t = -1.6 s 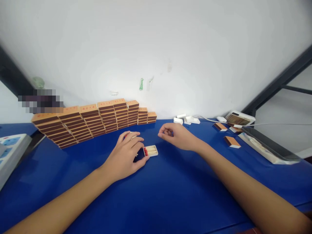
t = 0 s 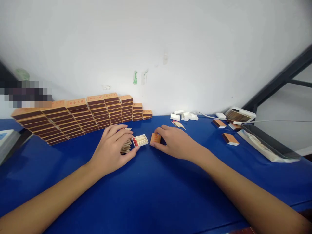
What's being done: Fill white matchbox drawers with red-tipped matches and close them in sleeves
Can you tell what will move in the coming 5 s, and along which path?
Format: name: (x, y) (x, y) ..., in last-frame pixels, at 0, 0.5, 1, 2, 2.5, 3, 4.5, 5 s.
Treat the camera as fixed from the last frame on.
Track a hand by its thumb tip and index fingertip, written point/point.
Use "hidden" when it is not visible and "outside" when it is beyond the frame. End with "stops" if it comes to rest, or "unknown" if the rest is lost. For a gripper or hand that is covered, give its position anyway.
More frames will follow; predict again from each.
white matchbox drawer: (140, 140) (140, 139) (141, 138) (135, 146) hidden hidden hidden hidden
orange matchbox sleeve: (156, 138) (152, 139) (154, 136) (143, 143) (144, 135) (124, 95) stops
white matchbox drawer: (175, 117) (175, 117) (175, 117) (175, 117) (175, 117) hidden (152, 141) (146, 150)
left hand: (137, 146)/(136, 138) (136, 144)/(135, 136) (137, 144)/(136, 135) (142, 155)/(137, 139) (136, 144)/(132, 135) (133, 144)/(134, 140) (140, 151)/(139, 139) (141, 156)/(141, 148)
right hand: (154, 143)/(156, 137) (157, 144)/(154, 138) (158, 141)/(154, 133) (148, 150)/(139, 133) (148, 144)/(144, 131) (126, 99)/(126, 92) (157, 142)/(154, 144) (175, 121)/(178, 124)

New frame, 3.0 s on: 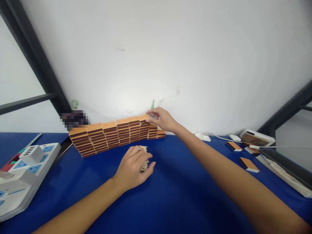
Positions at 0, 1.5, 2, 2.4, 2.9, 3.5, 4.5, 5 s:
white matchbox drawer: hidden (170, 161) (164, 169) stops
red-tipped match: hidden hidden hidden (187, 143) (184, 144) (183, 147) (167, 160) (162, 171)
left hand: (153, 161)/(154, 158) (158, 169)/(157, 157) (158, 173)/(158, 165) (158, 173)/(158, 165) (158, 173)/(158, 166) (158, 174)/(159, 166) (158, 171)/(159, 164) (159, 171)/(159, 164)
right hand: (145, 120)/(146, 114) (173, 161)/(170, 163) (189, 141)/(192, 144) (189, 144)/(191, 146) (190, 145)/(188, 147) (190, 147)/(189, 149) (170, 158)/(171, 160) (166, 166)/(166, 168)

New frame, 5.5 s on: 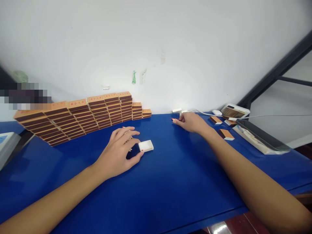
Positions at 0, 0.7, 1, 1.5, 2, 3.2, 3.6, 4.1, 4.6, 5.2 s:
small bunch of red-tipped matches: (175, 120) (160, 134) stops
red-tipped match: hidden hidden (162, 142) (161, 143) (151, 139) hidden hidden hidden hidden hidden
right hand: (174, 121)/(181, 126) (161, 130)/(162, 129) (168, 127)/(167, 129) (163, 142)/(162, 140) (154, 139)/(156, 141) (161, 136)/(162, 139) (155, 138)/(158, 141) (160, 130)/(161, 132) (162, 134)/(162, 136) (160, 133)/(166, 137)

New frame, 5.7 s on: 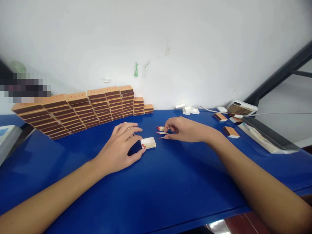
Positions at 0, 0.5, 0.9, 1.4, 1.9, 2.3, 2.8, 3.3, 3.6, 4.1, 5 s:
red-tipped match: (162, 138) (156, 133) hidden hidden hidden hidden hidden hidden hidden hidden hidden
right hand: (164, 138)/(169, 134) (159, 133)/(161, 136) (157, 137)/(158, 138) (155, 140)/(156, 143) (156, 134)/(157, 136) (165, 129)/(164, 132) (167, 128)/(167, 131) (167, 127)/(166, 130) (168, 127)/(167, 129) (161, 131)/(160, 134) (156, 132)/(159, 134)

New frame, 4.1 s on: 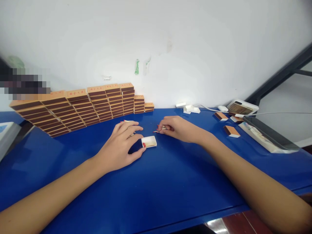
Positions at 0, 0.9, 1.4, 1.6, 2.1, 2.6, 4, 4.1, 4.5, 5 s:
red-tipped match: hidden hidden hidden hidden (160, 130) (159, 130) (150, 141) (150, 141) hidden hidden
right hand: (161, 130)/(160, 133) (157, 130)/(160, 133) (157, 129)/(157, 131) (166, 125)/(166, 128) (164, 128)/(162, 131) (159, 128)/(162, 131) (155, 141)/(156, 143) (156, 142)/(157, 143) (157, 136)/(158, 138) (166, 127)/(165, 130)

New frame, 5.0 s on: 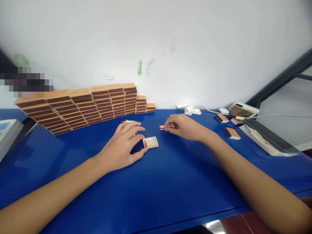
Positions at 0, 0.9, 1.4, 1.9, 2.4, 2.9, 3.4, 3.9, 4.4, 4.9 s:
red-tipped match: hidden (164, 129) (153, 137) hidden hidden hidden hidden hidden hidden hidden
right hand: (168, 128)/(166, 131) (168, 129)/(168, 132) (156, 139)/(158, 139) (168, 124)/(168, 126) (164, 127)/(164, 128) (163, 126)/(164, 127) (163, 126)/(164, 128) (158, 131)/(158, 133) (166, 127)/(166, 129) (165, 126)/(168, 129)

